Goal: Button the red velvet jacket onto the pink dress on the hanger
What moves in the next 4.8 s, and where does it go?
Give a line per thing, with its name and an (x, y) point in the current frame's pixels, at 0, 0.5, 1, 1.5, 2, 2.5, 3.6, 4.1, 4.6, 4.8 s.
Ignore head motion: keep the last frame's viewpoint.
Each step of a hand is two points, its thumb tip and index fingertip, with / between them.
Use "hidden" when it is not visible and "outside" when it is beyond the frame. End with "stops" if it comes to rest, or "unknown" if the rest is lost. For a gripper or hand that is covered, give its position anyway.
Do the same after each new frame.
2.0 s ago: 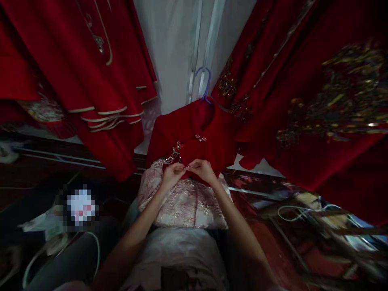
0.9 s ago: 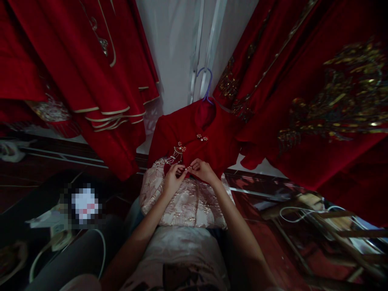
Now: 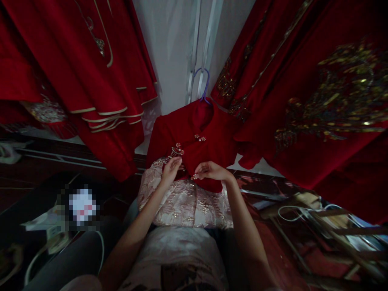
red velvet jacket: (193, 144) (194, 143) (194, 144) (196, 147) (197, 148) (197, 148) (194, 150) (195, 122) (195, 124) (193, 130)
left hand: (182, 161)/(181, 159) (181, 151)/(182, 149) (181, 148)/(182, 148) (195, 142)/(196, 139) (200, 142)/(200, 140) (203, 140)/(202, 138) (199, 139)/(200, 135) unknown
right hand: (197, 177)/(195, 174) (200, 179)/(198, 176) (200, 178)/(198, 175) (205, 185)/(200, 182) (208, 186)/(202, 182) (204, 172)/(203, 170) (202, 120)/(202, 110) (213, 124)/(223, 126) (228, 113)/(231, 127) (234, 115)/(236, 129)

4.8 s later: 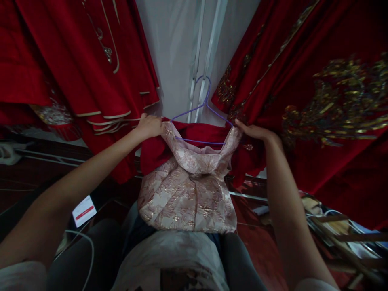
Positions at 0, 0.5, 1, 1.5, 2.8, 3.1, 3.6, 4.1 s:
red velvet jacket: (195, 134) (160, 151) stops
left hand: (166, 125)/(161, 126) (168, 122)/(168, 123) (172, 140)/(171, 142) (197, 154)/(194, 156) (194, 156)/(193, 158) (198, 156)/(197, 159) (179, 133)/(182, 136) (147, 129)/(150, 132)
right hand: (235, 121)/(237, 133) (239, 127)/(237, 128) (225, 154)/(224, 158) (240, 144)/(237, 146) (257, 135)/(256, 137) (248, 128)/(247, 130) (231, 125)/(230, 127) (233, 124)/(233, 125)

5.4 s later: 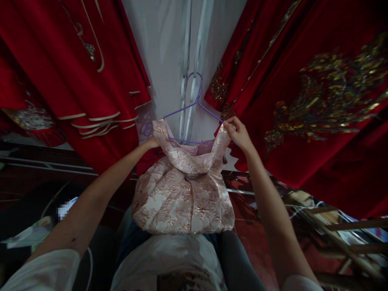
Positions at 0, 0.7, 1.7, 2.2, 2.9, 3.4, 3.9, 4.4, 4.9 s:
red velvet jacket: (148, 160) (147, 161) (165, 146) (166, 146) (177, 142) (186, 144) (184, 149) stops
pink brocade dress: (186, 186) (184, 187) (185, 193) (181, 207) stops
left hand: (168, 140)/(166, 141) (157, 151)/(155, 148) (184, 120)/(183, 122) (174, 127)/(173, 128) (175, 125)/(175, 126) (177, 129)/(176, 129) (176, 132)/(176, 131) (182, 149)/(182, 150) (185, 147)/(185, 145)
right hand: (224, 122)/(226, 126) (224, 123)/(226, 126) (217, 125)/(223, 133) (189, 137)/(194, 140) (234, 123)/(236, 119) (229, 140)/(232, 138) (179, 136)/(182, 138) (190, 143)/(196, 142) (191, 147)/(194, 141)

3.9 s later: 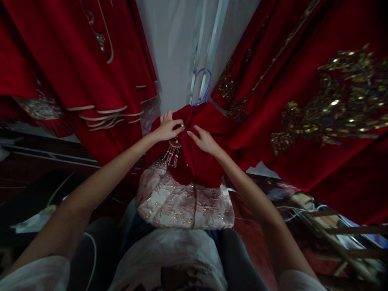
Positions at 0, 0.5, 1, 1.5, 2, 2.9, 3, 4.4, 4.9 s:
left hand: (183, 128)/(183, 128) (188, 146)/(189, 147) (192, 144)/(192, 142) (194, 144)/(195, 144) (197, 145)/(198, 145) (200, 157)/(204, 163) (195, 159)/(197, 163) (177, 153)/(176, 150) (187, 173)/(192, 169)
right hand: (187, 132)/(189, 134) (197, 140)/(203, 140) (199, 144)/(202, 138) (199, 142)/(198, 137) (198, 143)/(197, 134) (211, 172)/(214, 161) (202, 172)/(205, 163) (186, 151)/(183, 147) (195, 166)/(194, 160)

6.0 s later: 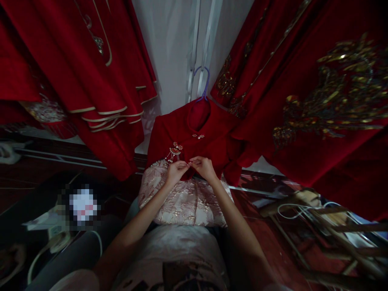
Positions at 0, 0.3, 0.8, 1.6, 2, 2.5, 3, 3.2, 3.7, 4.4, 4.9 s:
left hand: (189, 167)/(188, 165) (189, 166)/(188, 165) (188, 169)/(188, 166) (191, 167)/(187, 167) (180, 153)/(179, 153) (178, 149)/(178, 149) (192, 142)/(191, 136) (198, 141)/(200, 131) (199, 142)/(197, 140) (195, 136)/(201, 136) (191, 131)/(187, 136)
right hand: (191, 163)/(189, 162) (192, 163)/(189, 161) (196, 162)/(195, 160) (193, 168)/(192, 164) (196, 172)/(194, 169) (196, 175)/(194, 171) (204, 184)/(200, 179) (206, 184)/(201, 180) (205, 184)/(200, 180) (208, 132)/(207, 127) (196, 120)/(209, 121)

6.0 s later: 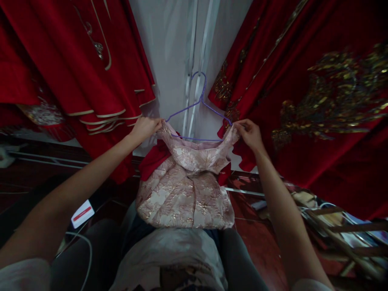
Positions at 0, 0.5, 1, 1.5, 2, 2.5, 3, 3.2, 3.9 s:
left hand: (161, 124)/(158, 123) (170, 144)/(169, 146) (190, 149)/(192, 151) (189, 149)/(190, 152) (200, 145)/(202, 148) (146, 129)/(146, 127) (151, 123)/(154, 121) (158, 119)/(162, 118) (153, 121)/(158, 119)
right hand: (237, 124)/(236, 124) (231, 146)/(231, 146) (253, 137)/(251, 134) (257, 135)/(255, 132) (230, 116)/(229, 112) (228, 116)/(229, 116) stops

